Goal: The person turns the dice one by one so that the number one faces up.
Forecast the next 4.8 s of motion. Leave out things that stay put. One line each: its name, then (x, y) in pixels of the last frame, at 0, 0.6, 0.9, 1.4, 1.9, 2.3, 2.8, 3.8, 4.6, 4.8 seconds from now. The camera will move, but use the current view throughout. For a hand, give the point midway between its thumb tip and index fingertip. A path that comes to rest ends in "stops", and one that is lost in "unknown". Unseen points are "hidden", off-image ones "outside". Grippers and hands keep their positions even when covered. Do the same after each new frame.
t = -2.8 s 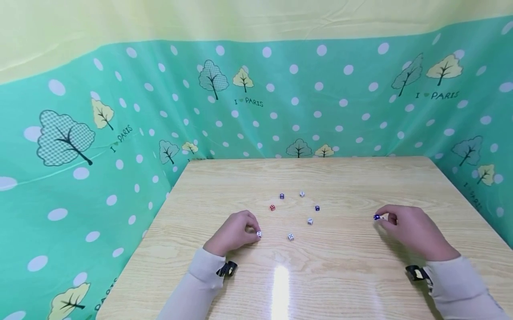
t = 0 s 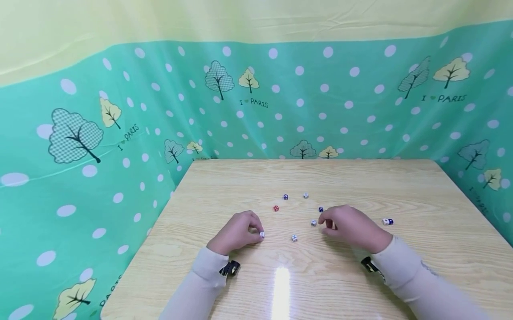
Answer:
white die: (294, 238) (294, 238) (295, 237) (294, 238) (306, 235) (328, 242) (337, 250) stops
right hand: (320, 230) (294, 241) (292, 239) (289, 243) (301, 240) (323, 246) (333, 253) stops

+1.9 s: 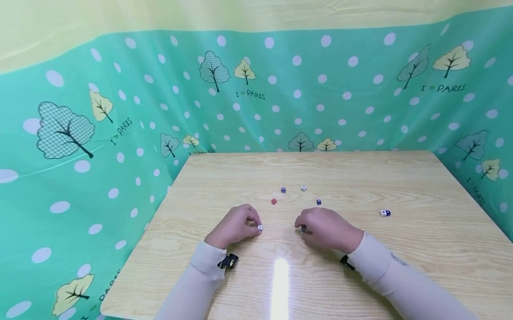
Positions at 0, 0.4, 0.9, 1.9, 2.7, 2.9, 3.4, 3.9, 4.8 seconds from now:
white die: (304, 228) (325, 236) (334, 243) (334, 243) (334, 243) (334, 243) (335, 241) stops
right hand: (298, 234) (320, 239) (330, 246) (332, 249) stops

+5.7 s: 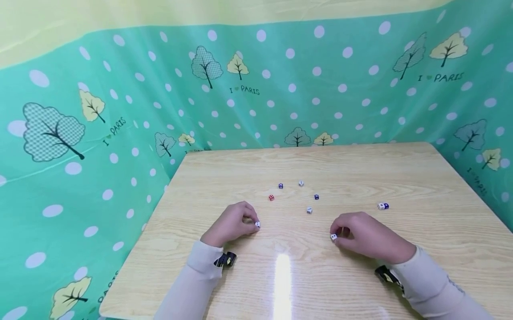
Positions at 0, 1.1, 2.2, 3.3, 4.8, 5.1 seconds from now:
white die: (333, 236) (336, 237) (334, 236) (339, 235) (374, 205) (375, 205)
right hand: (332, 242) (332, 239) (332, 242) (339, 238) (373, 207) (374, 208)

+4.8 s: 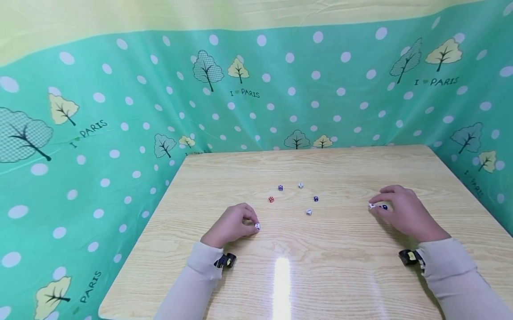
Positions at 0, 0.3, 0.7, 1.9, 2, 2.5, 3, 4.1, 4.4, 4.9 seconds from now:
right hand: (371, 208) (372, 209) (373, 210) (374, 210) (374, 210) (375, 210) (365, 207) (305, 213) (305, 214) (312, 223)

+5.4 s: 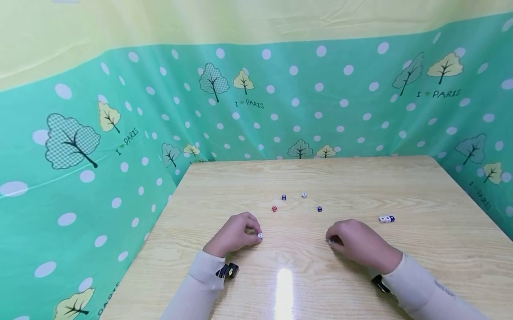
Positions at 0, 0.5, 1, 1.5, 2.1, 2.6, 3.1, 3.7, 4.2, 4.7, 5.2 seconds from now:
white die: (329, 241) (336, 252) stops
right hand: (328, 246) (333, 256) stops

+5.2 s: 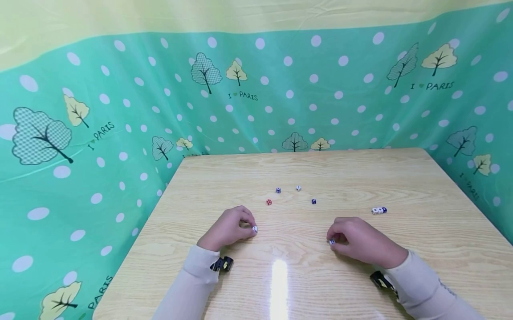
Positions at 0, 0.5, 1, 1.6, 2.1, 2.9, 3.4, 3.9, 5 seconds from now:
right hand: (328, 247) (330, 245) (331, 245) (333, 246) (329, 245) (329, 246) (332, 245) (332, 247) (337, 241)

